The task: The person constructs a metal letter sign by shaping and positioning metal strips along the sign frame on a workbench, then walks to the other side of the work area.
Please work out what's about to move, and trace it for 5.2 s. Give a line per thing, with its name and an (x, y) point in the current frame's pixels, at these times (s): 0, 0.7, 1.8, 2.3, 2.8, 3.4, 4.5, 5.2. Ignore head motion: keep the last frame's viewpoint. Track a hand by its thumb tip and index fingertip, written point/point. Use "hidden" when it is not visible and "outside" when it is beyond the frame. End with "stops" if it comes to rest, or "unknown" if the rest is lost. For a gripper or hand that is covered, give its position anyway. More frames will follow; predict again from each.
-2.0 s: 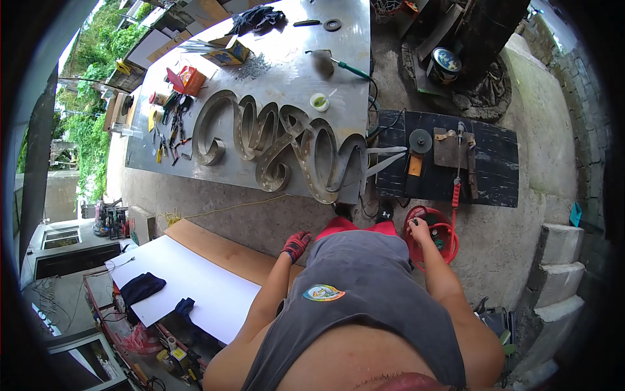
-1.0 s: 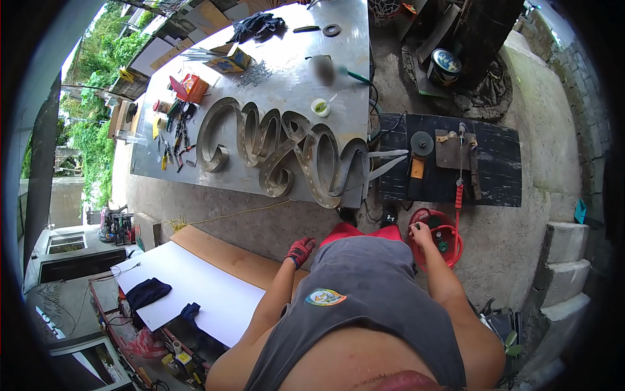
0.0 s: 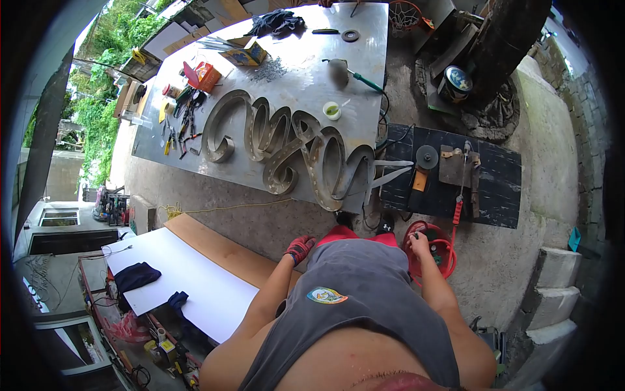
left hand: (314, 240)/(314, 239) (314, 241)/(313, 239) (315, 242)/(314, 241) (315, 244)/(314, 242) (322, 247)/(320, 246) (325, 248)/(323, 246) unknown

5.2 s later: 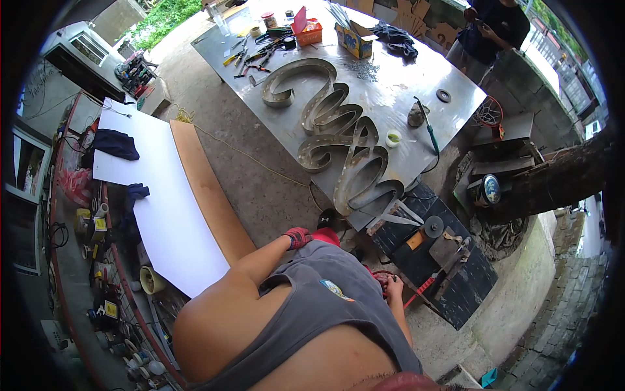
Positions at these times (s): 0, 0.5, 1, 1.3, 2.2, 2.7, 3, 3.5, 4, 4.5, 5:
small black lighter-like object: (394, 279) (394, 278) (393, 279) (394, 277) (395, 275) (391, 278) (392, 277) (371, 282) (376, 283) (378, 293) (383, 282)
right hand: (389, 277)/(387, 276) (390, 276)/(386, 275) (389, 277)/(386, 276) (389, 275)/(387, 274) (390, 274)/(387, 273) (387, 275)/(384, 274) (388, 275)/(386, 274) (370, 280)/(369, 279) (374, 281)/(372, 278) (375, 290)/(374, 287) (380, 280)/(379, 277)

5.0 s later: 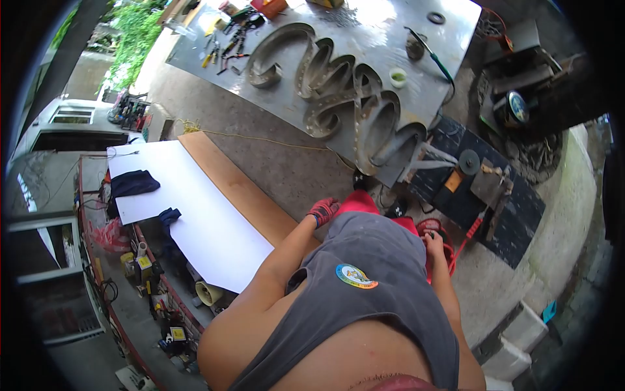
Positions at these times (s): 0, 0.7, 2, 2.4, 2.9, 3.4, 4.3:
small black lighter-like object: (430, 235) (435, 219) (436, 237) (439, 222) (436, 238) (433, 231) (434, 241)
left hand: (338, 203)/(336, 198) (86, 47)/(87, 50) (333, 213)/(330, 204) (336, 188)/(333, 183) (338, 194)/(335, 188) (336, 198)/(333, 194) (342, 201)/(339, 196)
right hand: (426, 233)/(424, 230) (430, 219)/(427, 217) (431, 236)/(429, 233) (435, 222)/(433, 219) (432, 237)/(430, 234) (428, 230)/(427, 227) (430, 240)/(429, 237)

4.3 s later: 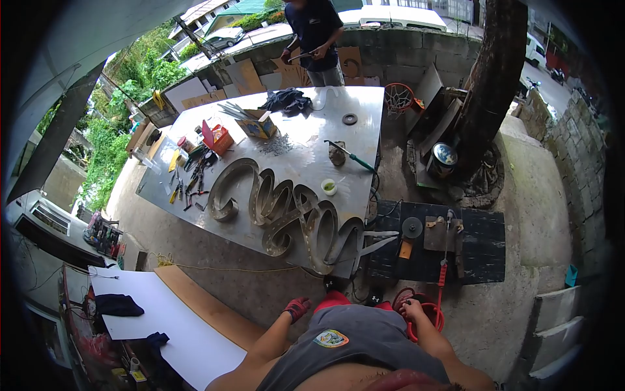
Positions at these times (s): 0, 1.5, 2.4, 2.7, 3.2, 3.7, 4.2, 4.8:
small black lighter-like object: (407, 303) (317, 316) (255, 302) (248, 274) (217, 260) (175, 240) (151, 213) (116, 196)
left hand: (311, 302)/(308, 298) (269, 358)/(271, 358) (249, 366)/(253, 366) (213, 337)/(217, 336) (209, 319)/(213, 321) (152, 276)/(154, 277) (163, 271)/(165, 273) (112, 236)/(115, 237)
right hand: (403, 304)/(401, 303) (314, 319)/(314, 319) (255, 305)/(256, 305) (248, 277)/(249, 278) (216, 263)/(218, 264) (174, 240)/(175, 241) (150, 214)/(151, 215) (116, 197)/(115, 197)

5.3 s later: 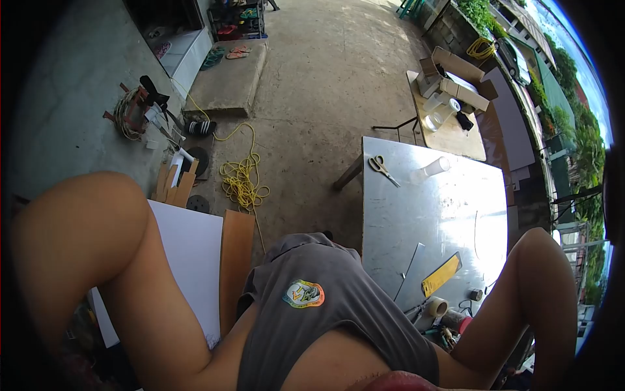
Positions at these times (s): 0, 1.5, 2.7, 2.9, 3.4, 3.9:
small black lighter-like object: hidden (345, 83) (406, 191) (409, 198) (403, 196) (402, 199)

